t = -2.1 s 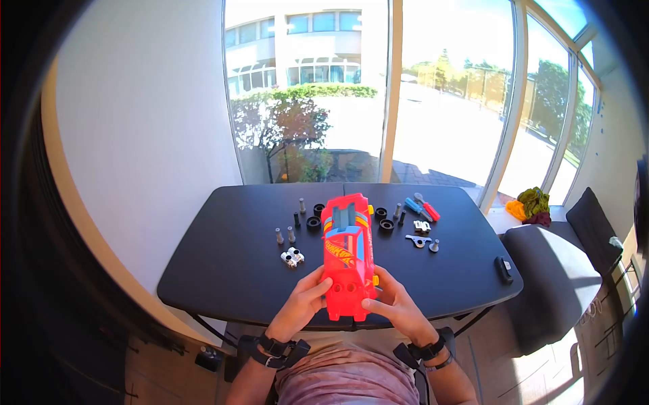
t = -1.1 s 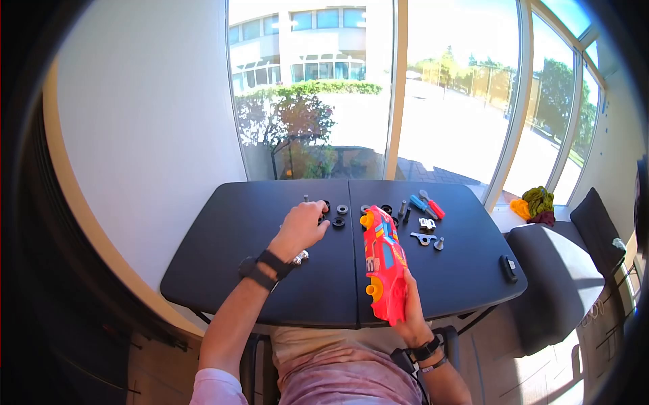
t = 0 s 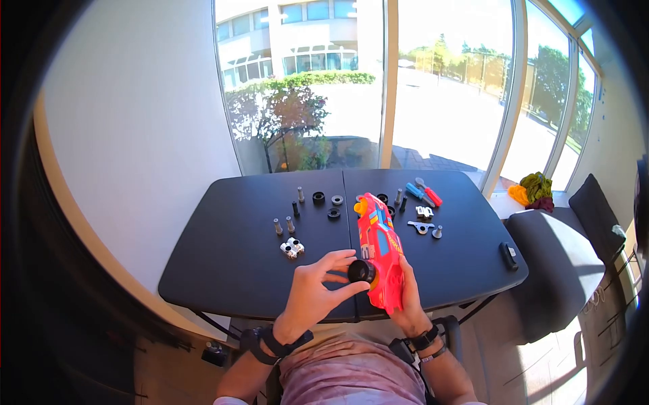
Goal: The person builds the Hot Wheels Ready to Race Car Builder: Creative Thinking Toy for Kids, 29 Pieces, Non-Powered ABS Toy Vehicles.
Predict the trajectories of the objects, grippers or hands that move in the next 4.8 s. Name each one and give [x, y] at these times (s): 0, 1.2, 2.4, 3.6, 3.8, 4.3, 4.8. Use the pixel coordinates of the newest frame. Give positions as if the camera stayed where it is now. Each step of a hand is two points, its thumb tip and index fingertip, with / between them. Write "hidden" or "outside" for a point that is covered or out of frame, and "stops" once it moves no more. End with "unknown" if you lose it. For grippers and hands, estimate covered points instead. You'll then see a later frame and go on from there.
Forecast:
large black tire: [361, 271] [378, 273] stops
black wheel rim: [334, 214] [334, 214] [370, 275] [372, 278] [372, 279] [373, 280] [377, 276]
left hand: [363, 286]/[353, 250] [320, 210]/[322, 200] [368, 288]/[375, 261] [377, 289]/[375, 269] [379, 287]/[376, 267] [383, 289]/[371, 272] [336, 246]/[321, 251]

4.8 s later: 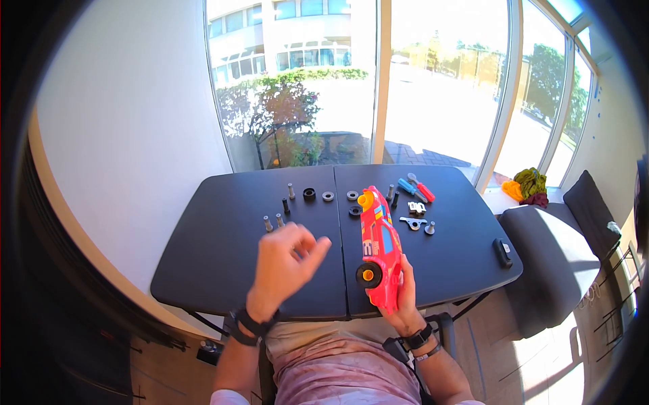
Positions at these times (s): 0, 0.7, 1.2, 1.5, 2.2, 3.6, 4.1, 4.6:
black toy screw: [286, 207] [310, 217] [331, 226] [349, 273] [360, 276] stops
left hand: [325, 244]/[310, 249] [288, 193]/[283, 187] [323, 232]/[326, 234] [350, 277]/[347, 268] [364, 281]/[361, 252] [355, 280]/[354, 265] [364, 282]/[358, 269] [341, 202]/[341, 191]

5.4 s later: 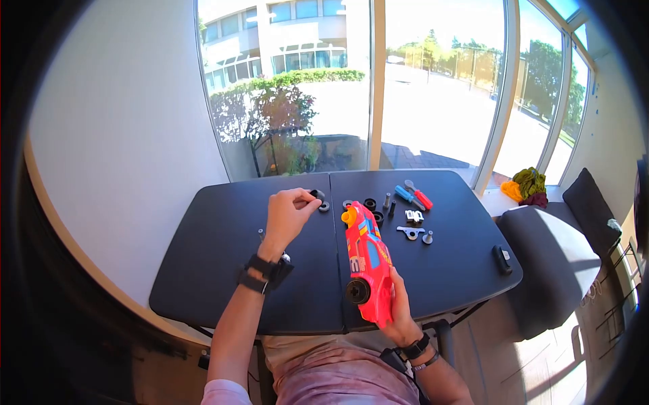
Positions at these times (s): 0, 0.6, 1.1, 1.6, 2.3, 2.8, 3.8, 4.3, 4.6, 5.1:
small black tire: [316, 196] [339, 225] [346, 218] stops
gray wheel rim: [324, 207] [324, 207] [324, 207] [330, 211] [340, 219] stops
gray toy screw: [283, 204] [283, 204] [283, 204] [283, 204] [283, 204] [283, 204] hidden hidden [292, 211] [301, 209]
left hand: [317, 204]/[313, 200] [356, 258]/[340, 214] [321, 211]/[327, 196] [324, 213]/[323, 208] [337, 231]/[344, 208] [339, 229]/[339, 209] [301, 196]/[301, 188] [281, 207]/[283, 203] [284, 210]/[289, 205] [287, 208]/[287, 206]

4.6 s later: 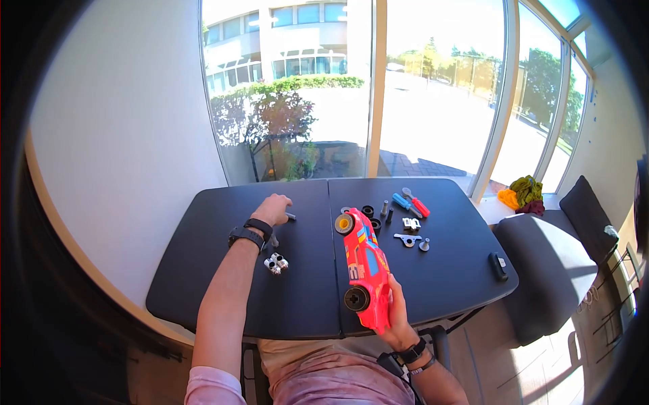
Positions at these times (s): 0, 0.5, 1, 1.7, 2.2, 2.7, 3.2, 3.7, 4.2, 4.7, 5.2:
red toy car body: [366, 269] [366, 269] [366, 270] [366, 271] [365, 272] [366, 271] [365, 271] [365, 272] [363, 271] [354, 271] [315, 275]
large black tire: [357, 298] [357, 298] [356, 299] [356, 301] [356, 301] [356, 301] [355, 301] [355, 301] [352, 301] [333, 301] hidden
small black tire: [345, 224] [344, 224] [345, 224] [344, 225] [344, 226] [343, 225] [345, 225] [345, 226] [343, 225] [327, 230] hidden
gray wheel rim: [343, 224] [342, 224] [343, 224] [342, 225] [342, 225] [342, 225] [344, 225] [344, 224] [341, 225] [324, 231] hidden
gray toy screw: [290, 217] [300, 215] [318, 213] [337, 227] [337, 226] [337, 227] [339, 226] [339, 226] [336, 226] [321, 231] hidden
left hand: [283, 215]/[287, 210] [285, 214]/[286, 211] [324, 214]/[322, 210] [341, 232]/[340, 206] [328, 230]/[330, 211] [342, 234]/[342, 215] [336, 232]/[335, 218] [339, 232]/[336, 220] [335, 230]/[332, 221] [339, 273]/[332, 263] [291, 280]/[316, 273]
right hand: [392, 273]/[363, 273] [393, 272]/[363, 274] [392, 274]/[362, 274] [390, 276]/[363, 274] [391, 276]/[362, 275] [391, 276]/[363, 274] [391, 276]/[363, 274] [391, 276]/[362, 274] [389, 276]/[360, 276] [375, 279]/[360, 272] [365, 283]/[354, 278]

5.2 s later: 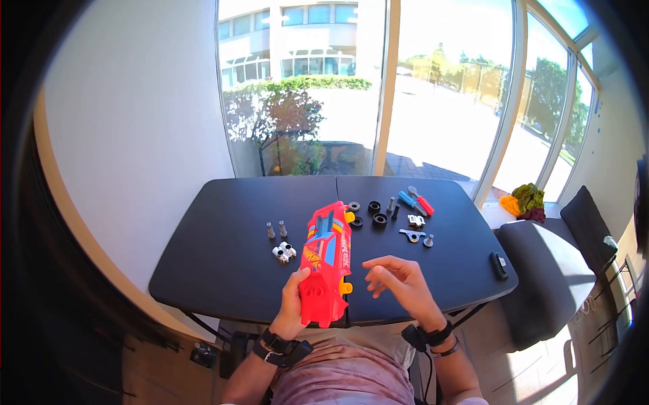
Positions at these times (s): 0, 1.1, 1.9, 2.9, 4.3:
large black tire: [379, 220] [380, 219] [355, 269] [337, 287] [336, 288]
black wheel rim: [357, 222] [357, 222] [357, 222] [357, 222] [338, 288]
left hand: [303, 264]/[326, 260] [292, 259]/[320, 258] stops
right hand: [376, 269]/[364, 265] [382, 219]/[381, 215] [359, 280]/[360, 256] [356, 223]/[347, 214] [347, 301]/[331, 278]

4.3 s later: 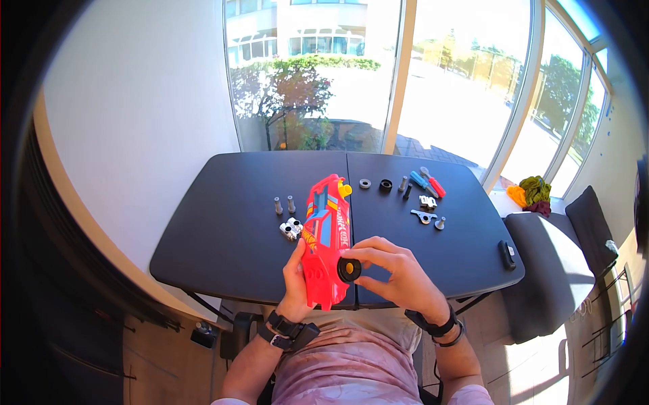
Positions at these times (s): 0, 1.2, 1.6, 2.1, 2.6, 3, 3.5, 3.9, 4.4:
black toy screw: [407, 191] [407, 191] [407, 191] [407, 191] [407, 191] [407, 191] [407, 191] [407, 191] [397, 213]
right hand: [360, 282]/[345, 257] [353, 281]/[343, 259] [356, 278]/[337, 262] [349, 286]/[344, 258] [349, 286]/[347, 257] [347, 287]/[350, 261] [350, 282]/[355, 268] [399, 238]/[392, 245] [407, 189]/[418, 179]

